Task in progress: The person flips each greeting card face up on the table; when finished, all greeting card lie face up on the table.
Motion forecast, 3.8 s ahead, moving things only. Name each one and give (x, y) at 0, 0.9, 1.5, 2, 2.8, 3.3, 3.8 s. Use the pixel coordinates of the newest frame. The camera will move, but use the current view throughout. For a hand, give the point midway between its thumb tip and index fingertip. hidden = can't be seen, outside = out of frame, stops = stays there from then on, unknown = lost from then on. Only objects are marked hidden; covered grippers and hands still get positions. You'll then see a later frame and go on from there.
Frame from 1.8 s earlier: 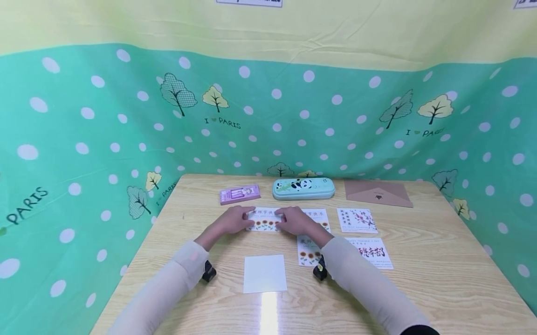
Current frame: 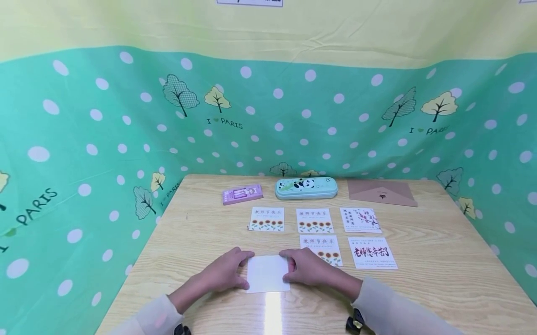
pink blossom greeting card with white back: (268, 274) (268, 274) (269, 255) (270, 239) (266, 246) stops
left hand: (249, 273) (249, 274) (248, 259) (247, 244) (251, 246) stops
right hand: (279, 269) (279, 269) (288, 259) (285, 244) (275, 246) stops

